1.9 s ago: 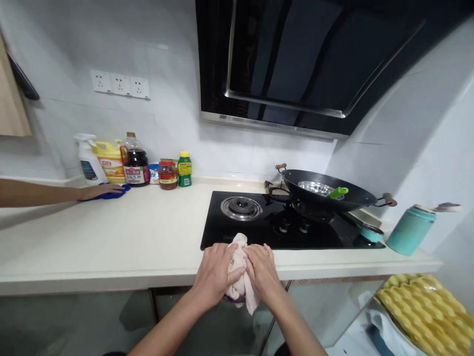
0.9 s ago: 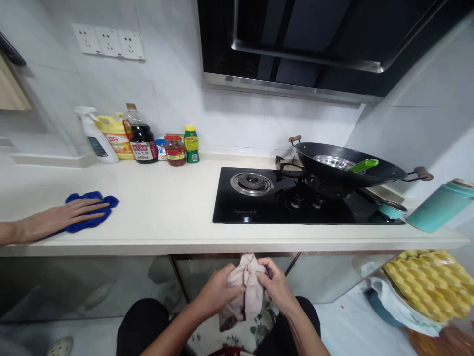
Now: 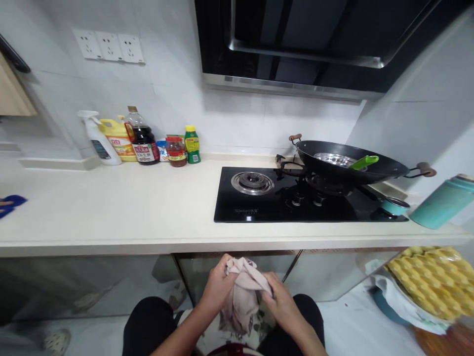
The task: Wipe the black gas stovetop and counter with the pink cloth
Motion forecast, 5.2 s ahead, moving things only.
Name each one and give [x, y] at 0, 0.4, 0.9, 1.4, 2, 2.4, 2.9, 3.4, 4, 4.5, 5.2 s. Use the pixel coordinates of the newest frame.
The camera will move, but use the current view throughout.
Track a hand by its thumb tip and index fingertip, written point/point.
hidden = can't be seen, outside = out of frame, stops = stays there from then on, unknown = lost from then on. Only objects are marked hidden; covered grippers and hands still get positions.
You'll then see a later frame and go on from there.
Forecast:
pink cloth with purple band: [244, 292] [252, 275] [253, 267] [248, 264] [235, 262] [229, 260] [236, 251] [220, 213] [232, 226] [222, 230] [241, 214]
left hand: [237, 268]/[235, 272] [240, 264]/[243, 267] [233, 268]/[236, 263] [232, 266]/[223, 239] [211, 242]/[223, 231] [208, 218]/[215, 215] [207, 207]/[213, 208] [210, 146]/[215, 149] [195, 222]/[197, 213] [194, 262]/[206, 252] [222, 203]/[224, 204]
right hand: [264, 291]/[256, 278] [268, 250]/[263, 252] [264, 232]/[266, 240] [250, 226]/[259, 239] [266, 222]/[271, 239] [258, 237]/[258, 237] [268, 217]/[272, 220] [259, 166]/[265, 170] [289, 212]/[290, 213] [228, 247]/[222, 228] [296, 209]/[293, 211]

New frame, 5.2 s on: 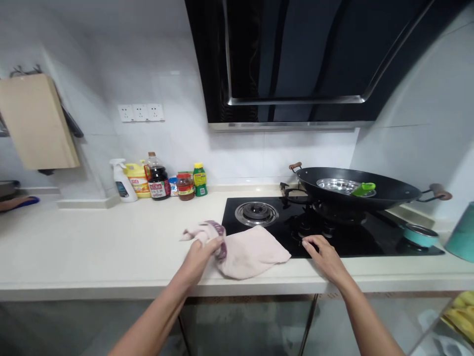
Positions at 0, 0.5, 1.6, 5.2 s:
pink cloth with purple band: [241, 250] [261, 246] hidden [285, 203]
left hand: [221, 238]/[225, 239] [265, 269]/[262, 246] unknown

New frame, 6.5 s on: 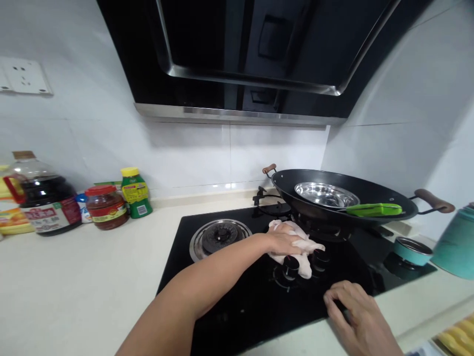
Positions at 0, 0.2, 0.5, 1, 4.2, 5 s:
pink cloth with purple band: [294, 245] [263, 228] [236, 227] [188, 227] [293, 239] [344, 258]
left hand: [305, 254]/[306, 239] [272, 229]/[271, 220] unknown
right hand: [326, 301]/[327, 306] [326, 302]/[328, 304] [327, 302]/[329, 302] [329, 306]/[330, 302] [286, 244]/[289, 233] [328, 240]/[336, 250]

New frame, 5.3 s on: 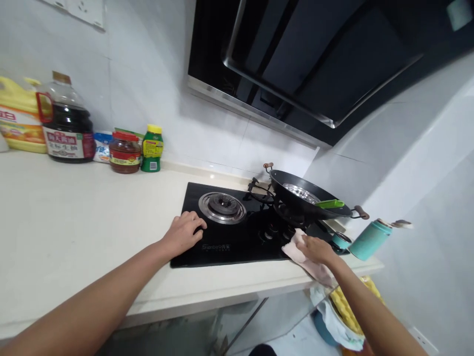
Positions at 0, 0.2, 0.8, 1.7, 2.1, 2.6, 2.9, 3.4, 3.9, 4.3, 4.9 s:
pink cloth with purple band: [307, 257] [292, 260] [247, 243] [266, 219] [261, 222] [226, 243] [236, 261] [304, 256] [295, 263] [224, 274] [112, 300]
left hand: [200, 231]/[205, 230] [199, 231]/[205, 231] [198, 232]/[204, 232] [199, 232]/[205, 232] [200, 233]/[206, 232] [199, 224]/[202, 228] [201, 226]/[201, 229] [201, 229]/[202, 232] [202, 230]/[203, 230] [193, 253]/[195, 247] [6, 314]/[19, 286]
right hand: [299, 243]/[300, 244] [287, 254]/[288, 250] [235, 240]/[235, 236] [260, 213]/[266, 212] [255, 218]/[260, 216] [211, 249]/[216, 231] [233, 267]/[228, 251] [309, 253]/[306, 242] [289, 254]/[290, 251] [216, 271]/[217, 260] [82, 301]/[96, 277]

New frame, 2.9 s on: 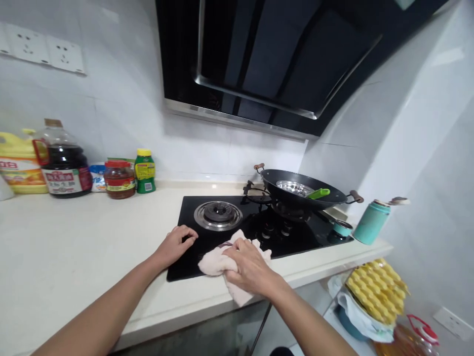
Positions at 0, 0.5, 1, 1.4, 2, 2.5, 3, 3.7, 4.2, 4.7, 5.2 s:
pink cloth with purple band: [233, 265] [304, 250] [295, 258] [220, 279] [113, 318] [128, 282] [187, 285] [223, 271] [78, 328] outside [193, 308]
left hand: [196, 236]/[197, 239] [196, 239]/[198, 242] [198, 240]/[200, 240] [185, 263]/[189, 257] [12, 339]/[25, 315] [70, 306]/[85, 283] [204, 282]/[204, 260] [250, 277]/[241, 253] [120, 321]/[125, 285] outside/[61, 317] [207, 339]/[217, 294]
right hand: [230, 271]/[224, 256] [308, 246]/[304, 236] [287, 251]/[289, 247] [212, 278]/[213, 266] [83, 322]/[97, 298] [146, 256]/[145, 247] [247, 253]/[243, 250] [262, 251]/[260, 248] [261, 253]/[260, 248] [260, 254]/[258, 249] [279, 260]/[272, 258]

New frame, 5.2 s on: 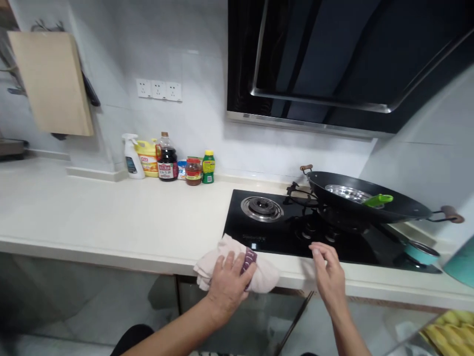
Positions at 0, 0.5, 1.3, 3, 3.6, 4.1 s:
pink cloth with purple band: [237, 267] [313, 266] [340, 267] hidden [128, 222] [166, 202]
left hand: [246, 292]/[256, 264] [331, 280]/[338, 268] [371, 286]/[371, 271] unknown
right hand: [315, 251]/[308, 248] [373, 290]/[365, 277] [386, 288]/[372, 273] [299, 251]/[298, 247] [245, 216]/[244, 216] [238, 223]/[235, 220]

